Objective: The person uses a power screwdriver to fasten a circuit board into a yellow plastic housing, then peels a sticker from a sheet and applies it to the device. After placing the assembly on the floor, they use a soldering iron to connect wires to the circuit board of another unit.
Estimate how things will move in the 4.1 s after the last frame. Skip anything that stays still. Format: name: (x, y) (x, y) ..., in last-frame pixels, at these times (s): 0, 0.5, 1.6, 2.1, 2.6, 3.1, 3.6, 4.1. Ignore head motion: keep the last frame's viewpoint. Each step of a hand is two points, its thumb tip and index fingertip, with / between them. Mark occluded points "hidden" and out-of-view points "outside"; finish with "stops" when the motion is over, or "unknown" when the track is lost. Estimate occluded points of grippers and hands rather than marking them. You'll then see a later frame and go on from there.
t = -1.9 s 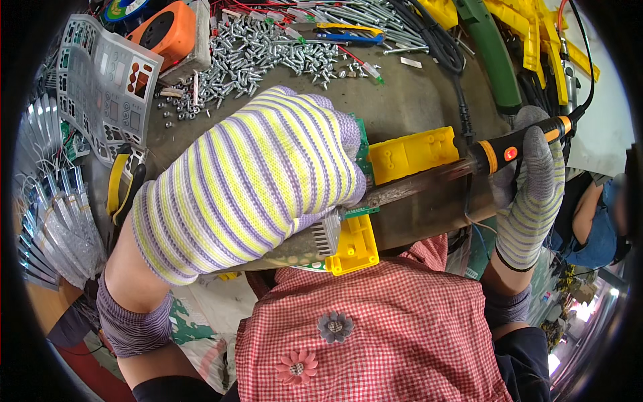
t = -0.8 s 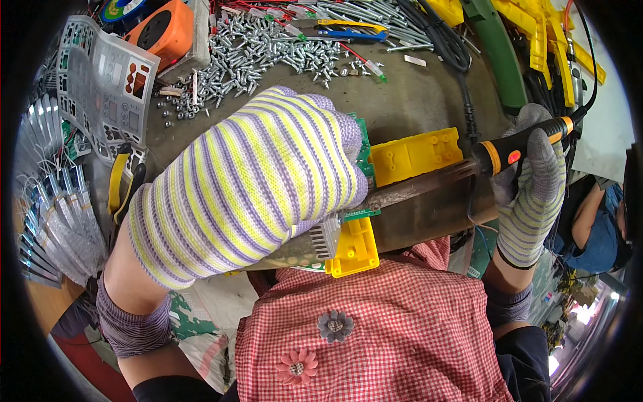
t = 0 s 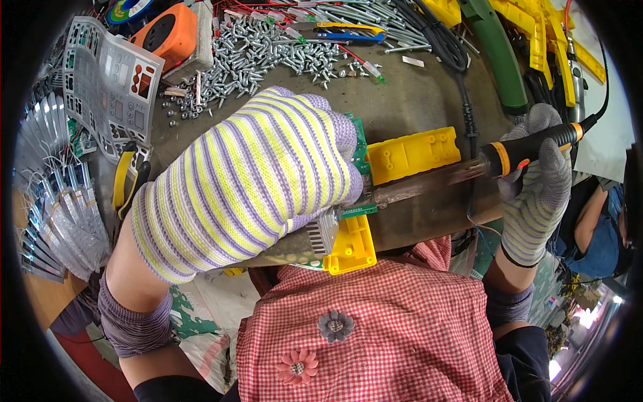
black and orange soldering iron: (490, 162) (486, 167) stops
thin piece of solder wire: hidden hidden (274, 119) (275, 117) (319, 191) (325, 193) (329, 195) (332, 196)
left hand: (332, 210)/(341, 194) (344, 218)/(354, 201) (241, 156)/(250, 145) (231, 124)/(229, 112) (285, 190)/(292, 187) (292, 191)/(300, 182) (300, 199)/(306, 189) (298, 196)/(309, 186)
right hand: (550, 133)/(533, 108) (546, 154)/(529, 104) (540, 167)/(524, 115) (540, 166)/(524, 118) (538, 153)/(524, 110) (538, 156)/(526, 110) stops

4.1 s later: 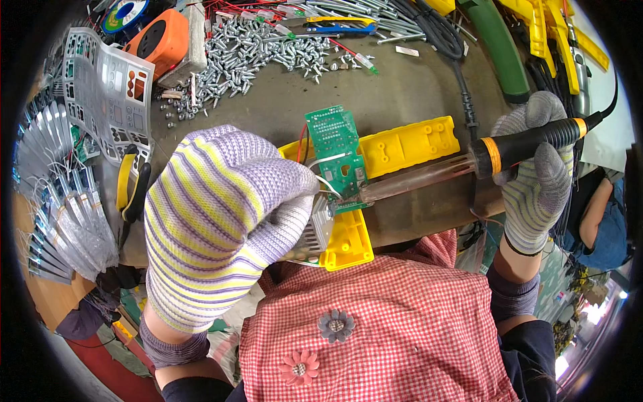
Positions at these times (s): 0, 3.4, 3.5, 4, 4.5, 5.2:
black and orange soldering iron: (483, 158) (525, 112) (525, 118) (510, 118) (508, 119) (475, 125)
left hand: (290, 193)/(300, 182) (307, 199)/(322, 182) (292, 179)/(310, 163) (311, 171)/(315, 155) (317, 193)/(320, 177) (331, 199)/(334, 182)
right hand: (543, 145)/(530, 94) (572, 110)/(548, 67) (567, 109)/(546, 70) (558, 104)/(534, 68) (557, 105)/(532, 71) (530, 100)/(503, 72)

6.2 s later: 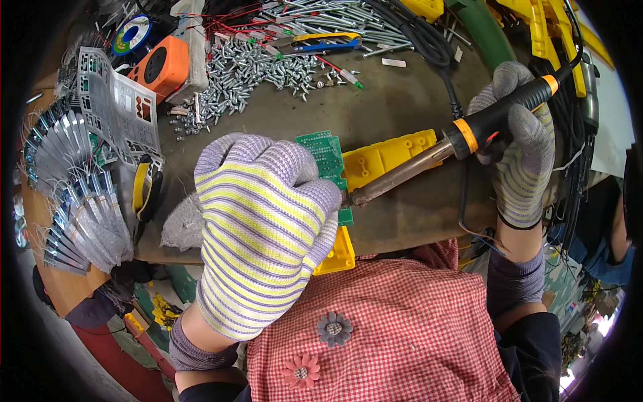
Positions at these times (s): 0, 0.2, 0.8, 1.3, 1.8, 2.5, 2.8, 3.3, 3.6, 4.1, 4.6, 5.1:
black and orange soldering iron: (457, 140) (484, 133) (494, 97) (483, 44) (487, 49) (513, 46) (416, 8) outside (447, 14) (487, 182) (460, 190) (458, 188)
black power cord with blue and brown leads: (455, 107) (455, 107) (455, 107) (455, 107) (436, 121) (378, 56) (301, 91) (270, 107) (368, 103) (377, 105) (375, 104) (317, 101)
left hand: (309, 217)/(314, 212) (307, 218)/(311, 212) (309, 224)/(311, 217) (384, 246)/(406, 233) (467, 246)/(468, 233) (265, 41)/outside (195, 90)/(193, 76) (227, 116)/(217, 99) (271, 168)/(274, 153) (288, 201)/(299, 176) (289, 201)/(301, 174) (208, 218)/(226, 138)
right hand: (519, 105)/(494, 73) (542, 112)/(509, 71) (554, 93)/(532, 62) (528, 64)/(511, 42) (538, 70)/(519, 47) (572, 83)/(546, 50) (533, 95)/(486, 26) (293, 102)/(313, 21) (505, 80)/(498, 39) (562, 163)/(532, 134) (529, 193)/(513, 154) (524, 186)/(509, 156)

